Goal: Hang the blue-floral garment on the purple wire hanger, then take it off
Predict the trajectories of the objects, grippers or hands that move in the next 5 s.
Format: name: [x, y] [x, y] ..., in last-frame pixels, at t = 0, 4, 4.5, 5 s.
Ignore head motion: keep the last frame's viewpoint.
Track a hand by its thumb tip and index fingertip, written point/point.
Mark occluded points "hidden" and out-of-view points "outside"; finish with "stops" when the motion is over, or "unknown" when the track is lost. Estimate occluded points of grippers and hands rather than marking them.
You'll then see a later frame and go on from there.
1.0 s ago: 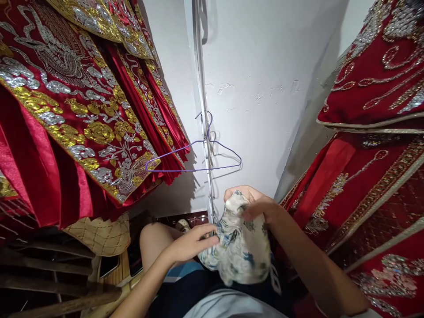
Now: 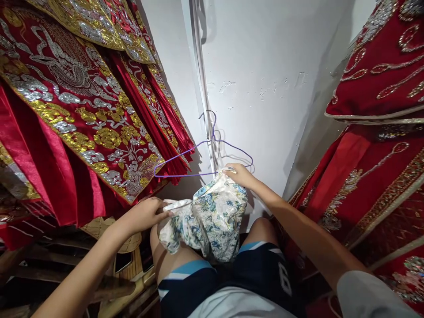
blue-floral garment: [211, 217] [206, 213] [199, 204] [200, 199]
right hand: [224, 171]/[222, 175] [246, 212]/[233, 211] [226, 210]/[225, 215] [215, 206]/[220, 217]

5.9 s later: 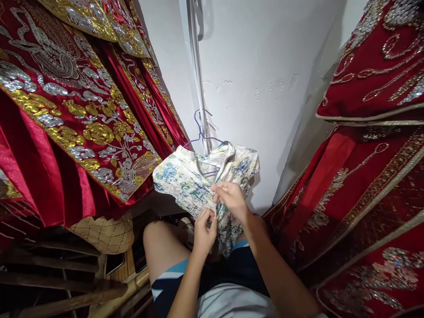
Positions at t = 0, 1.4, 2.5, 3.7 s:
blue-floral garment: [209, 190] [204, 196] [225, 208] [207, 205]
left hand: [216, 216]/[214, 223] [147, 180]/[151, 181] [249, 230]/[260, 225] [167, 185]/[163, 191]
right hand: [212, 189]/[212, 193] [216, 198]/[218, 202] [244, 186]/[233, 205] [222, 166]/[229, 172]

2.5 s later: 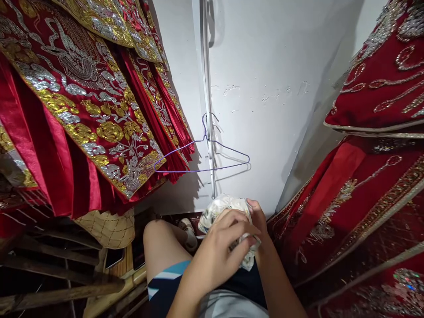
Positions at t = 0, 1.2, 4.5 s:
blue-floral garment: [225, 212] [208, 208] [213, 195]
purple wire hanger: [204, 155] [204, 155] [220, 141]
left hand: [249, 236]/[260, 232] [170, 184]/[166, 191] unknown
right hand: [246, 191]/[234, 210] [225, 169]/[232, 176] [271, 155]/[262, 159]

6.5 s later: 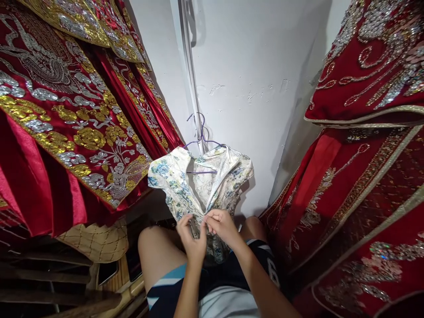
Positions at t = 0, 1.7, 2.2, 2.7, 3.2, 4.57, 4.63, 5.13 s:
blue-floral garment: [203, 190] [207, 194] [218, 201] [228, 215] [232, 228] [207, 208] [210, 208] [215, 197]
left hand: [198, 222]/[190, 217] [154, 179]/[160, 182] [187, 195]/[191, 199] [237, 213]/[240, 211] [213, 211]/[215, 223] [175, 160]/[173, 167] [175, 160]/[172, 167] [171, 155]/[169, 160]
right hand: [205, 219]/[205, 224] [211, 196]/[213, 200] [229, 197]/[228, 204] unknown

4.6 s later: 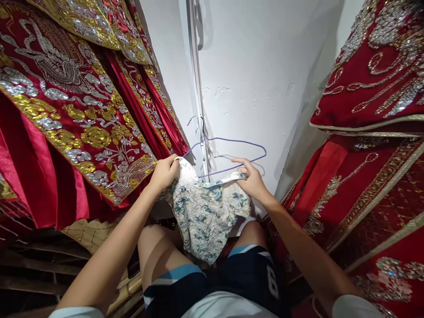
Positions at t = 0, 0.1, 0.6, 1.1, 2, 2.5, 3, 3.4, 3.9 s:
blue-floral garment: [207, 210] [210, 210] [215, 199] [218, 196] hidden hidden [196, 210] [195, 204] [204, 193]
purple wire hanger: [212, 153] [213, 154] [207, 150] [209, 151] hidden hidden [204, 158] [193, 159] [193, 159]
right hand: [235, 178]/[230, 163] [243, 175]/[243, 152] [245, 162]/[245, 169] [253, 158]/[246, 159] [247, 217]/[228, 206] [251, 208]/[234, 208] [217, 214]/[221, 226] [218, 215]/[220, 227] [209, 222]/[210, 232]

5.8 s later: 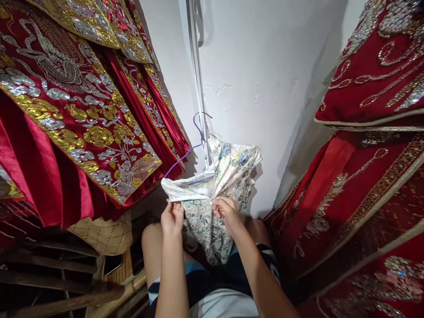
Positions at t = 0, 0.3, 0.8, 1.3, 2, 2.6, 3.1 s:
blue-floral garment: [215, 194] [220, 191] [222, 213] [227, 243] [214, 233] [198, 216] [204, 218]
left hand: [175, 198]/[174, 200] [185, 201]/[186, 202] [201, 197]/[202, 201] [237, 218]/[241, 218] [202, 222]/[187, 230] [165, 199]/[163, 208] [168, 196]/[165, 205]
right hand: [214, 200]/[214, 209] [223, 201]/[224, 211] [223, 207]/[224, 216] unknown

